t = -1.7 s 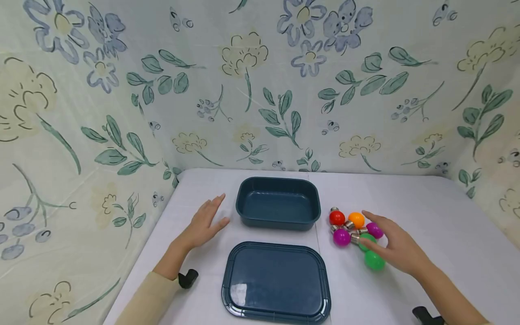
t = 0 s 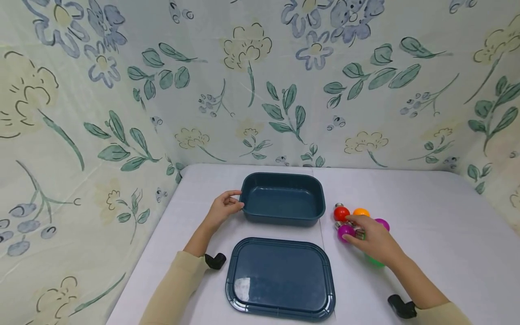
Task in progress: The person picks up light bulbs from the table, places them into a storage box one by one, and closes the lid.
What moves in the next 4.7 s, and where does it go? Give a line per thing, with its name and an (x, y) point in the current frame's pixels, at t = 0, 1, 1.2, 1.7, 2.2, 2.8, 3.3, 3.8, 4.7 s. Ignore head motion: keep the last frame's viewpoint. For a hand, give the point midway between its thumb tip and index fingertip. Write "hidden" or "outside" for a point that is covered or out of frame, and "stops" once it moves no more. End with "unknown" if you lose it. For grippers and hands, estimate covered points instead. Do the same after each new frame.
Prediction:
purple light bulb: (345, 233) (345, 235) (343, 233) (342, 221) (334, 216) (317, 209) (304, 204) (289, 202) (269, 200)
right hand: (350, 230) (346, 238) (345, 236) (346, 222) (338, 218) (320, 211) (306, 204) (291, 202) (270, 201)

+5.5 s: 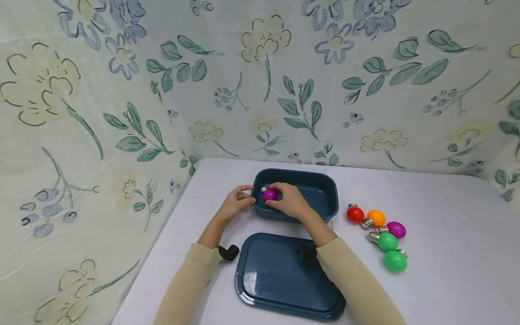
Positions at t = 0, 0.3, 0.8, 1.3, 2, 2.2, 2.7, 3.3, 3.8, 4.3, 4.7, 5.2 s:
purple light bulb: (270, 195) (269, 196) (268, 201) (267, 200) (264, 204) stops
right hand: (270, 196) (270, 197) (270, 200) (270, 200) (294, 191) (307, 190) (330, 192) (352, 198) (360, 203) (359, 210) (356, 214) (355, 213)

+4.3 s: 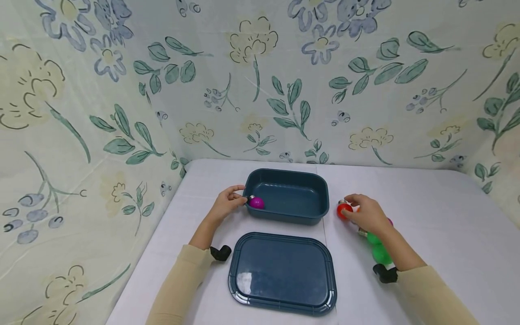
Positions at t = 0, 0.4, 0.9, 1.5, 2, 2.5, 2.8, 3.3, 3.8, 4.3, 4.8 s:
red light bulb: (344, 210) (344, 210) (343, 208) (342, 198) (334, 196) (319, 199) (309, 201) (295, 197) (283, 196) (272, 196) (265, 196)
right hand: (348, 206) (345, 210) (345, 210) (346, 200) (339, 197) (323, 198) (313, 201) (299, 198) (286, 199) (275, 197) (269, 196)

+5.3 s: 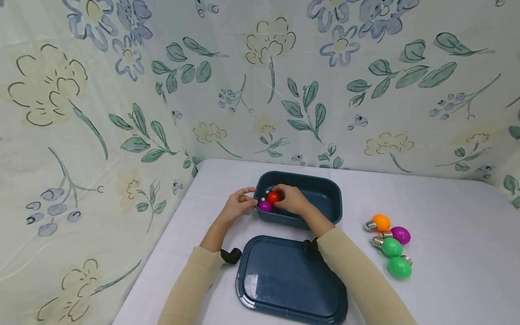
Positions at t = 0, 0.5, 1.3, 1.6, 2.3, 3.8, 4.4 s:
right hand: (277, 198) (278, 197) (291, 201) (297, 204) (314, 218) (390, 251) (413, 261)

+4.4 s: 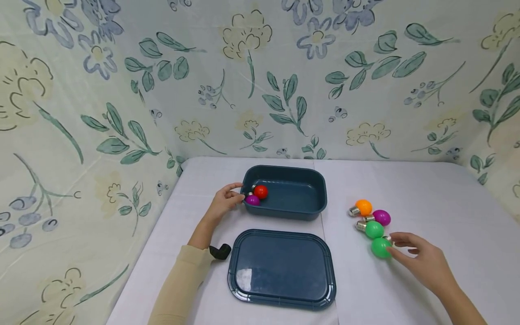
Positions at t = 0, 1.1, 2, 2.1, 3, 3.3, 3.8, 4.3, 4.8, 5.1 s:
green light bulb: (382, 247) (384, 245) (376, 230) (373, 229) (334, 218) (325, 215) (313, 212) (302, 202) (295, 197) (291, 193)
right hand: (392, 243) (389, 248) (383, 233) (378, 231) (340, 220) (332, 218) (319, 214) (309, 204) (301, 199) (297, 194)

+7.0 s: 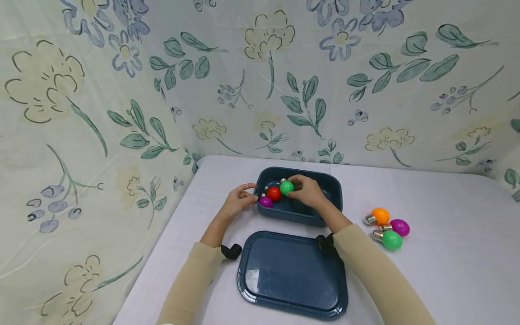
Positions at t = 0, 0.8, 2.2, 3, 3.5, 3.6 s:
right hand: (292, 188) (291, 189) (308, 190) (326, 207) (338, 219) (342, 221)

